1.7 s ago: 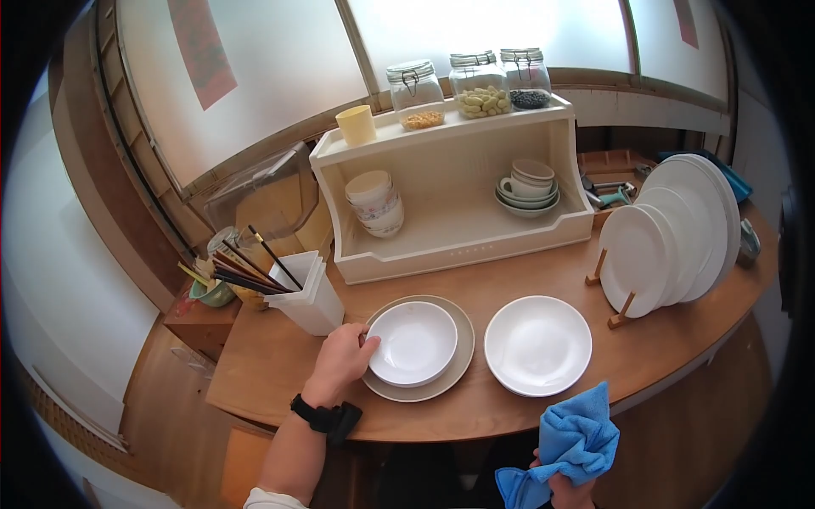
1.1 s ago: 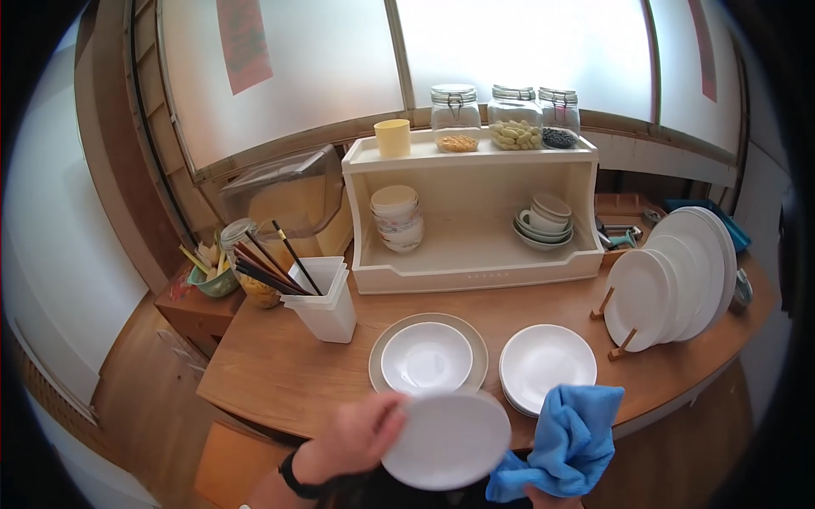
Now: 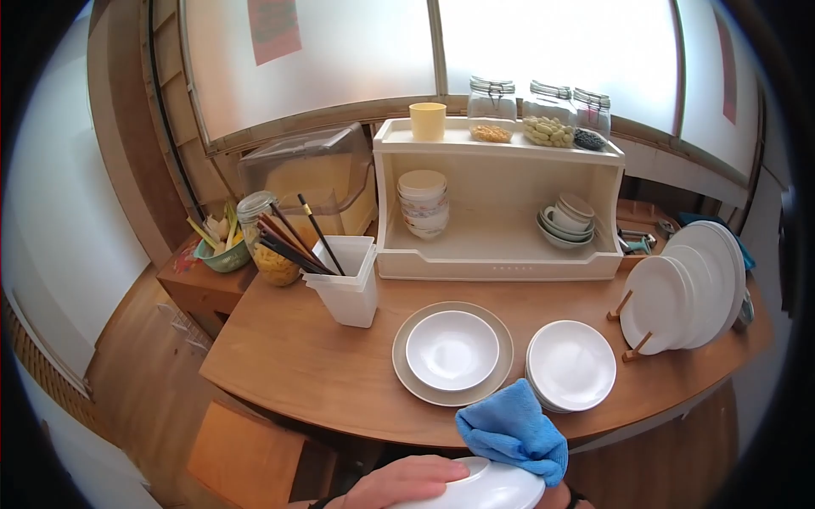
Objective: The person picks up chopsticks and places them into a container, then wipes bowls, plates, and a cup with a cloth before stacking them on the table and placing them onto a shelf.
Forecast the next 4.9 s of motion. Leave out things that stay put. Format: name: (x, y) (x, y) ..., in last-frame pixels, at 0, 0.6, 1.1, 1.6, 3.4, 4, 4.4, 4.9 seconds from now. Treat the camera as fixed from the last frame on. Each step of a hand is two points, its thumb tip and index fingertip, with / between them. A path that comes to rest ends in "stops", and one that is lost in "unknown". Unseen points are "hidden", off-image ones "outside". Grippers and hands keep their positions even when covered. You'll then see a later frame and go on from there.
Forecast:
blue cloth: (512, 431) (475, 424) (448, 415) (437, 419) (494, 417) (477, 415) (482, 415) (496, 406)
shallow white bowl: (478, 490) (478, 477) (478, 465) (469, 463) (456, 476) (444, 475) (445, 473) (450, 466)
left hand: outside/(444, 475) outside/(436, 473) (445, 503)/(436, 455) (432, 497)/(420, 452) (414, 493)/(423, 463) (411, 487)/(409, 446) (409, 490)/(421, 452) (421, 474)/(429, 439)
right hand: (494, 458)/(485, 428) (450, 459)/(448, 433) (466, 449)/(460, 427) (459, 450)/(452, 427) (510, 417)/(476, 399) (453, 461)/(452, 426) (460, 448)/(455, 418) (518, 404)/(478, 399)

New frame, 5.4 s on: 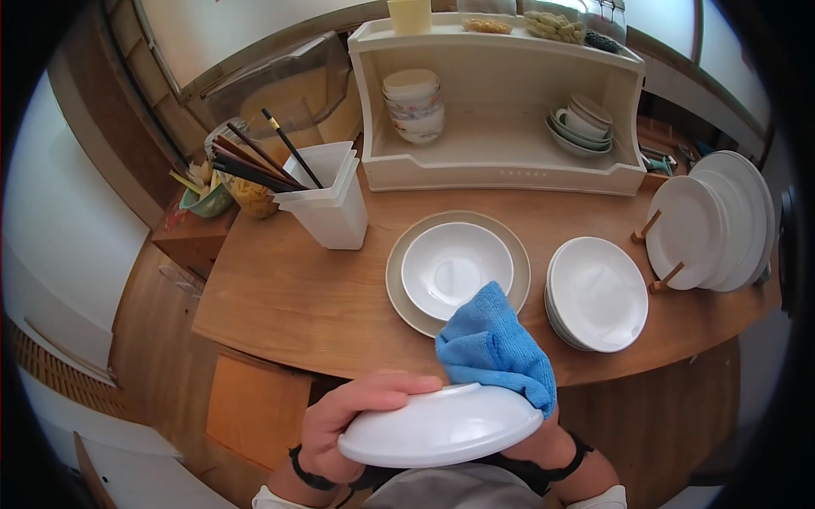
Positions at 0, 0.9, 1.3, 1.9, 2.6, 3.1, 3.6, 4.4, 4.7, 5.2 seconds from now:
blue cloth: (495, 349) (391, 410) (387, 412) (478, 373) (464, 373) (489, 392) (557, 432) (548, 441) (543, 443) (530, 438)
shallow white bowl: (441, 426) (436, 361) (425, 358) (409, 422) (453, 449) (440, 427) (546, 350) (611, 282) (611, 287) (610, 289)
left hand: (392, 450)/(397, 393) (354, 424)/(370, 349) (333, 408)/(357, 354) (321, 411)/(363, 370) (389, 499)/(380, 446) (346, 452)/(360, 380) (455, 341)/(445, 277) (577, 266)/(567, 243) (578, 271)/(569, 246) (517, 245)/(493, 217)
right hand: (470, 419)/(472, 358) (416, 452)/(399, 402) (419, 450)/(395, 408) (475, 451)/(460, 350) (455, 427)/(448, 374) (473, 446)/(464, 378) (533, 458)/(546, 403) (542, 476)/(545, 446) (537, 478)/(541, 449) (521, 471)/(521, 435)

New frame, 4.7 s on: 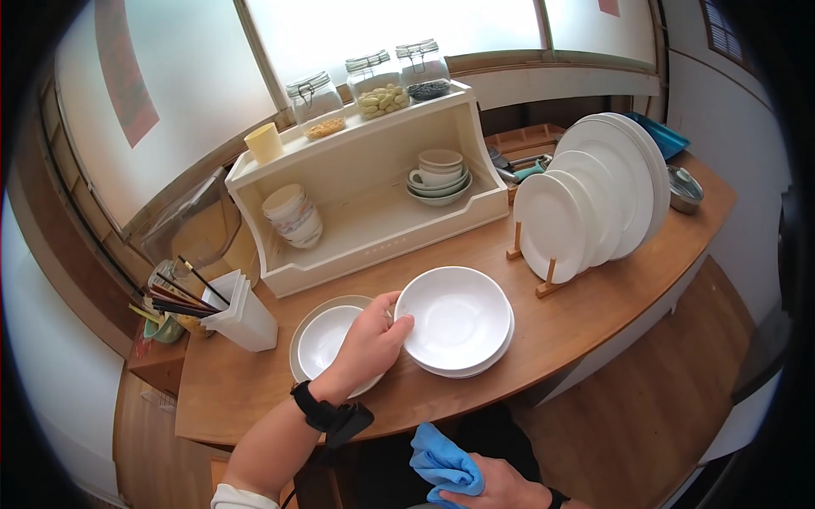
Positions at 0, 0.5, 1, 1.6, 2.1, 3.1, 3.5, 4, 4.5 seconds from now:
blue cloth: (443, 463) (445, 462) (417, 467) (418, 437) (366, 413) (351, 400) (354, 406) (353, 410) (356, 418)
shallow white bowl: (329, 340) (329, 340) (344, 345) (332, 442) (333, 462) (321, 457) (328, 465) (330, 469) (324, 474)
left hand: (410, 318)/(406, 299) (351, 315)/(337, 299) (317, 332)/(305, 328) (289, 433)/(288, 415) (308, 470)/(305, 450) (305, 493)/(286, 442) (304, 490)/(288, 445) (301, 497)/(290, 451) (295, 505)/(279, 448)
right hand: (452, 495)/(441, 469) (449, 492)/(437, 461) (429, 498)/(415, 474) (376, 484)/(395, 407) (372, 449)/(366, 426) (332, 447)/(325, 424) (363, 441)/(352, 413) (358, 441)/(349, 415) (361, 453)/(348, 428)

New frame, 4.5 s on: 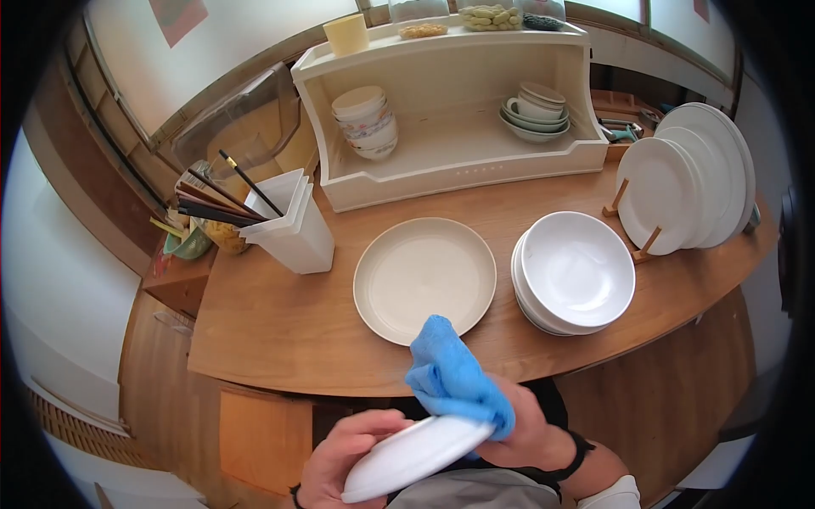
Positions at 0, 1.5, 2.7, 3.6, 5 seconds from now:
blue cloth: (455, 378) (415, 430) (403, 419) (534, 353) (421, 422)
shallow white bowl: (415, 457) (401, 436) (405, 396) (379, 411) (399, 416)
left hand: (382, 508)/(370, 430) (360, 502)/(341, 421) (366, 461)/(351, 395) (315, 458)/(309, 397) (389, 496)/(331, 421)
right hand: (453, 422)/(447, 391) (401, 456)/(400, 408) (409, 455)/(393, 424) (486, 431)/(533, 351) (415, 426)/(409, 389)

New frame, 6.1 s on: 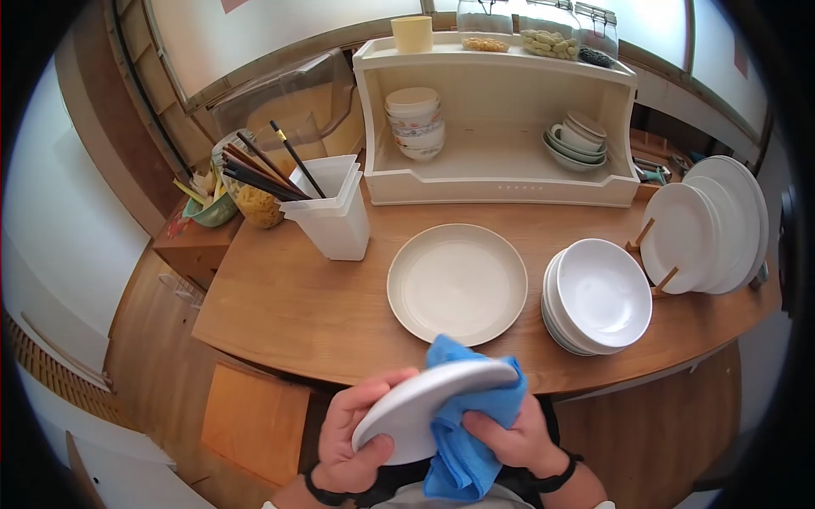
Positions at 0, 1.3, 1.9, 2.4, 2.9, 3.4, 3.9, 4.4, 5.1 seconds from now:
blue cloth: (471, 426) (485, 455) (524, 454) (523, 459) (519, 462) (510, 459) (477, 462) (533, 419) (351, 388)
shallow white bowl: (427, 407) (422, 339) (625, 265) (615, 284) (611, 290) stops
large beige plate: (457, 285) (457, 285) (457, 285) (457, 285) (457, 285) (457, 285) (456, 290) (436, 339) (404, 347)
left hand: (389, 442)/(376, 379) (343, 321)/(369, 291) (587, 202)/(597, 216) (590, 229)/(592, 242) (587, 244)/(589, 251) (461, 275)/(447, 232) (405, 290)/(405, 267) (358, 353)/(365, 314) (317, 421)/(310, 353)
right hand: (468, 418)/(465, 384) (504, 492)/(496, 467) (532, 498)/(532, 472) (530, 502)/(531, 479) (528, 503)/(528, 482) (522, 491)/(519, 470) (496, 492)/(490, 468) (521, 450)/(542, 403) (382, 444)/(340, 396)

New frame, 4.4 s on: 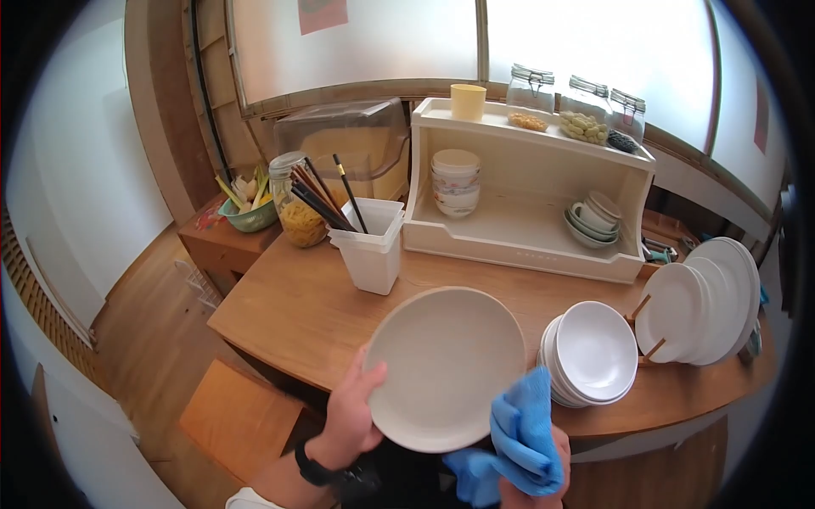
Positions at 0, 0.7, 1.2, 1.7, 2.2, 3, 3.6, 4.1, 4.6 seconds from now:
blue cloth: (518, 439) (373, 390) (410, 361) (406, 380) (390, 394) (455, 399) (422, 445) (408, 455) (410, 452)
large beige plate: (444, 369) (422, 369) (426, 381) (396, 363) (411, 362) (398, 432) (406, 399) (415, 395) (403, 394)
left hand: (383, 365)/(391, 336) (344, 408)/(345, 355) (347, 428)/(341, 365) (322, 412)/(312, 354) (333, 410)/(328, 359) (350, 435)/(348, 392) (354, 457)/(332, 405) (318, 443)/(318, 401) (323, 435)/(337, 396)
right hand: (504, 466)/(527, 425) (386, 444)/(365, 394) (414, 397)/(416, 335) (407, 424)/(406, 373) (399, 437)/(391, 388) (455, 397)/(464, 356) (436, 419)/(427, 403) (422, 434)/(415, 421) (435, 431)/(431, 415)

